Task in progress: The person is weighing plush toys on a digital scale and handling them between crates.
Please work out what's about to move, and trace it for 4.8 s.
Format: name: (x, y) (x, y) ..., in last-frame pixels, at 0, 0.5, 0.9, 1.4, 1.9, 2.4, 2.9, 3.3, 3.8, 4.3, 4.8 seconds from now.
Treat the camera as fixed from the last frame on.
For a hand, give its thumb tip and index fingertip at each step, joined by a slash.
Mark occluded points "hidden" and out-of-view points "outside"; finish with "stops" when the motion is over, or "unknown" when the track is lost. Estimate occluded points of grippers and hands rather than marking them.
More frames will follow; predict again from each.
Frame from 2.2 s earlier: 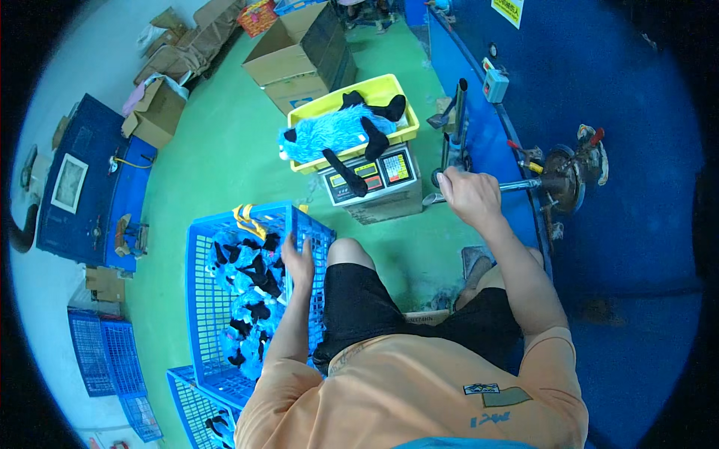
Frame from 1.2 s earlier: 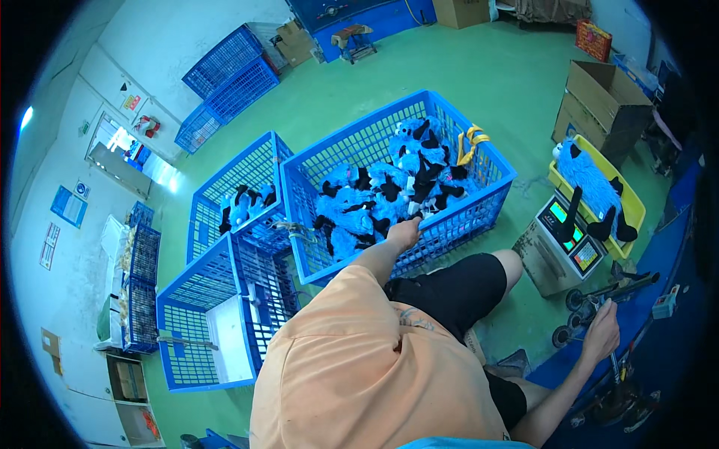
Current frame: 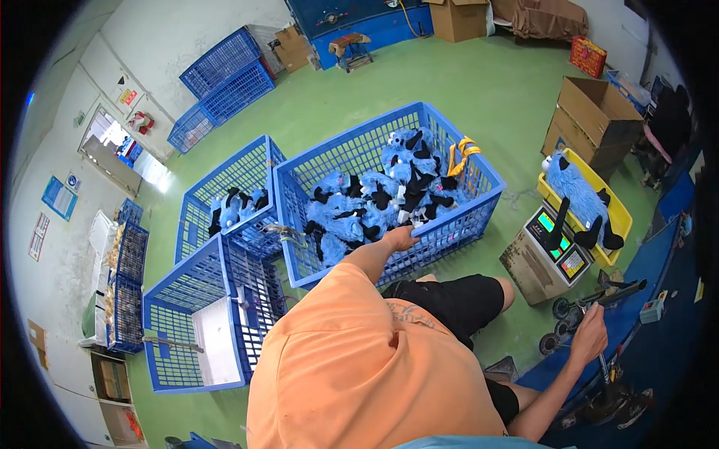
blue furry plush toy with black limbs: (577, 195) (577, 195) (577, 195) (577, 195) (576, 192) (570, 208) (533, 255) (577, 315) (583, 326) (567, 300) (566, 292)
left hand: (416, 238)/(410, 232) (425, 241)/(415, 239) (434, 240)/(421, 233) (530, 191)/(526, 187) (555, 191)/(554, 199) (533, 230)/(542, 230) (515, 242)/(514, 259) (564, 314)/(556, 322) (580, 346)/(571, 354) (563, 322)/(555, 330) (560, 314)/(551, 321)
right hand: (596, 306)/(596, 314) (595, 305)/(596, 313) (590, 316)/(589, 324) (590, 316)/(589, 322) (592, 315)/(590, 324) (591, 279)/(588, 275) (567, 294)/(564, 288) (622, 377)/(628, 376) (615, 340)/(613, 346) (605, 307)/(602, 317) (604, 301)/(599, 311)

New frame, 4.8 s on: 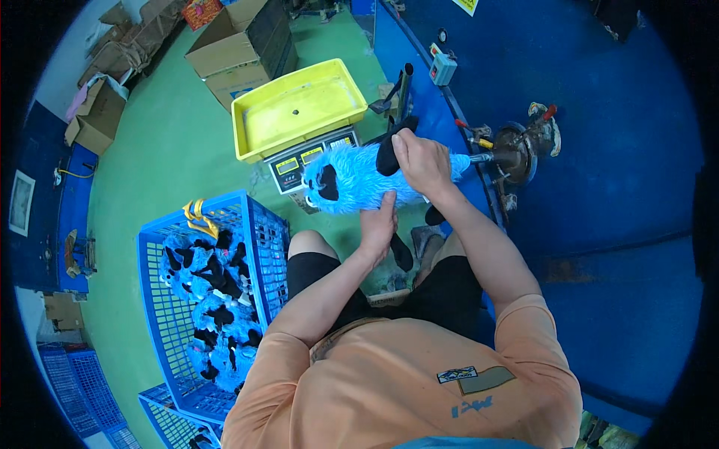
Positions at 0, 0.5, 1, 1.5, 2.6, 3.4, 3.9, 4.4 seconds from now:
blue furry plush toy with black limbs: (368, 176) (308, 179) (136, 392) hidden hidden hidden hidden hidden
blue furry plush toy with black limbs: hidden hidden hidden (250, 347) (230, 264) (387, 184) (404, 183) (414, 176)
left hand: (388, 193)/(391, 204) (311, 201)/(318, 213) (147, 393)/(151, 377) (253, 339)/(250, 350) (238, 287)/(234, 284) (361, 232)/(364, 235) (355, 211)/(365, 212) (355, 179)/(363, 172)
right hand: (399, 140)/(407, 147) (412, 156)/(414, 149) (417, 131)/(419, 126) (429, 130)/(435, 130) (302, 249)/(288, 234) (411, 172)/(414, 170) (448, 158)/(447, 160) (398, 193)/(408, 159)

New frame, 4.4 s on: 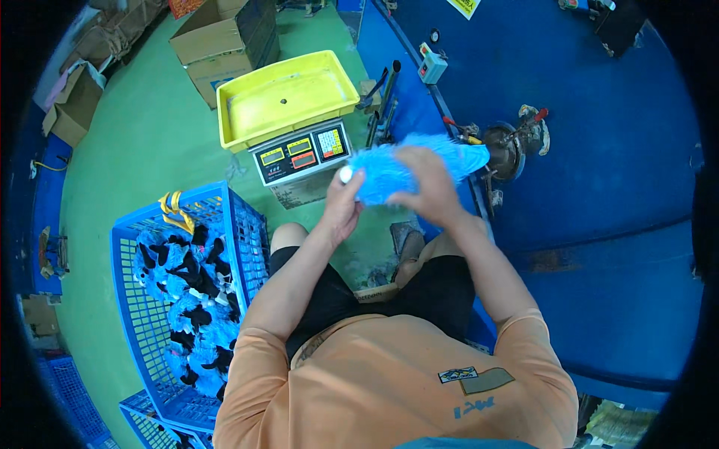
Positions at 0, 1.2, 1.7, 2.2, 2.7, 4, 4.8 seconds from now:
blue furry plush toy with black limbs: (410, 168) (402, 143) (392, 153) (400, 163) (456, 165) (438, 171) (452, 160)
left hand: (350, 169)/(355, 163) (375, 192)/(373, 176) (360, 188)/(365, 180) (349, 190)/(352, 178) (365, 183)/(364, 168) (366, 180)/(366, 175) (376, 164)/(377, 159)
right hand: (395, 184)/(406, 151) (406, 127)/(408, 120) (399, 128)/(404, 111) (406, 175)/(402, 155) (444, 161)/(439, 148) (416, 166)/(412, 153) (390, 142)/(393, 142)

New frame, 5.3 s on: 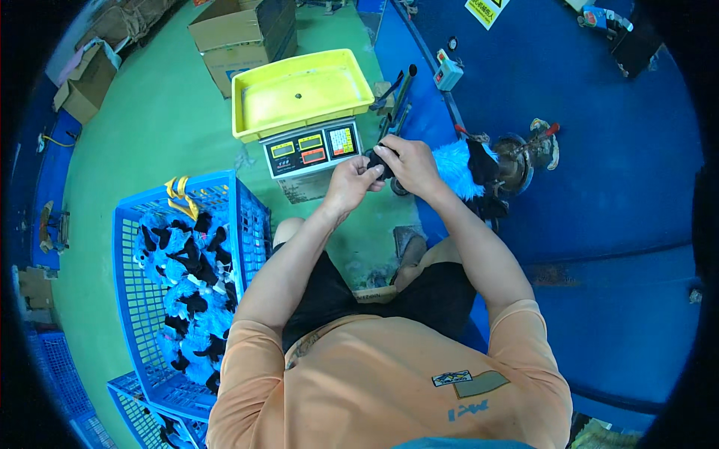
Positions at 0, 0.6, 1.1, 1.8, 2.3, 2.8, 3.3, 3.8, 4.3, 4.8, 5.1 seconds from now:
blue furry plush toy with black limbs: (456, 168) (459, 169) (455, 173) (456, 174) (435, 170) (423, 165) (424, 176) (428, 174) (429, 179) (441, 173) (467, 172)
left hand: (378, 171)/(377, 172) (378, 184)/(382, 179) (376, 181)/(380, 176) (371, 172)/(371, 170) (336, 186)/(338, 183) (332, 211)/(348, 210) (377, 170)/(377, 158) (412, 171)/(415, 160) (412, 173)/(408, 160) (395, 154)/(415, 165) (406, 167)/(407, 164)
right hand: (382, 152)/(387, 152) (387, 172)/(390, 158) (432, 174)/(435, 163) (424, 174)/(427, 162) (398, 178)/(401, 166) (380, 178)/(382, 164) (435, 204)/(426, 190) (391, 175)/(388, 160) (429, 160)/(426, 140) (423, 168)/(417, 144) (457, 171)/(452, 153)

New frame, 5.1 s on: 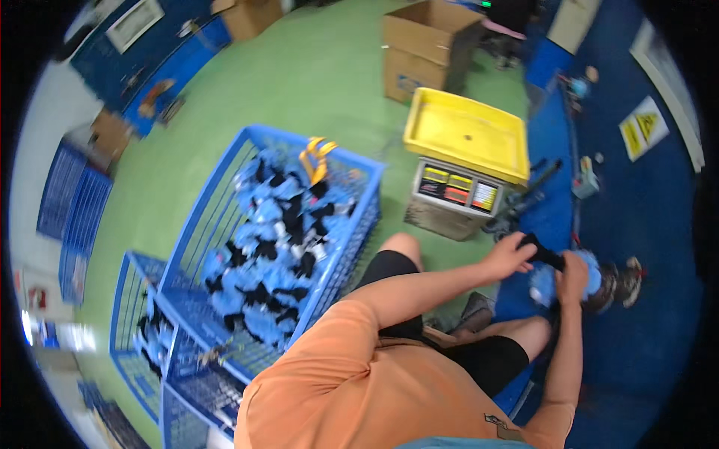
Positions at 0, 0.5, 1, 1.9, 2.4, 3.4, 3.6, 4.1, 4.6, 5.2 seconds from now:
blue furry plush toy with black limbs: (567, 277) (563, 272) (564, 273) (550, 272) (532, 266) (541, 257) (537, 254) (535, 258) (529, 259) (539, 248)
left hand: (530, 248)/(529, 245) (535, 235)/(530, 236) (520, 239)/(519, 240) (493, 237)/(493, 240) (462, 235)/(465, 234) (519, 236)/(514, 225) (512, 241)/(510, 230) (509, 240)/(508, 231) (500, 249)/(501, 238) (525, 237)/(527, 211)
right hand: (558, 272)/(563, 256) (549, 265)/(555, 258) (545, 263)/(553, 256) (528, 256)/(540, 250) (509, 247)/(525, 242) (534, 249)/(544, 239) (536, 250)/(542, 239) (531, 249)/(538, 245) (529, 249)/(534, 239) (533, 245)/(540, 240)

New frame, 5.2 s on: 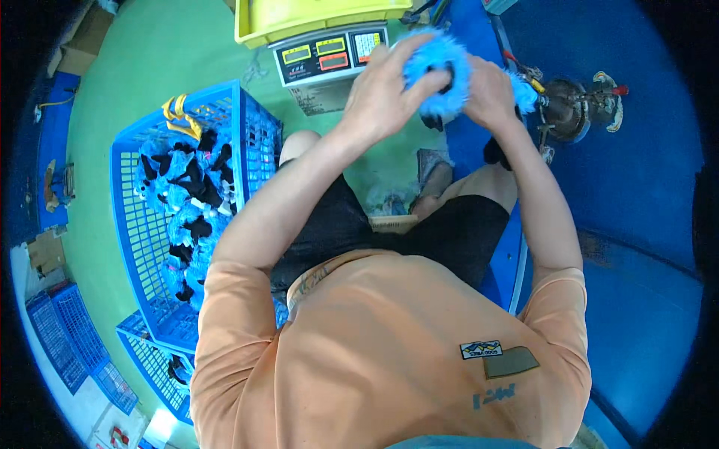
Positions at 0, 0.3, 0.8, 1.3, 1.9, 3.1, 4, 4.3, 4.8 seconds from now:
left hand: (424, 75)/(412, 42) (430, 78)/(414, 58) (431, 81)/(420, 70) (425, 95)/(405, 61) (428, 103)/(407, 64) (416, 92)/(400, 72) (426, 96)/(409, 80) (411, 99)/(389, 75) (411, 90)/(394, 68)
right hand: (447, 80)/(453, 71) (459, 87)/(468, 80) (466, 88)/(478, 76) (456, 50)/(464, 58) (474, 55)/(483, 66) (477, 56)/(486, 69) (488, 60)/(495, 71) (475, 59)/(482, 69) (474, 58)/(481, 68)

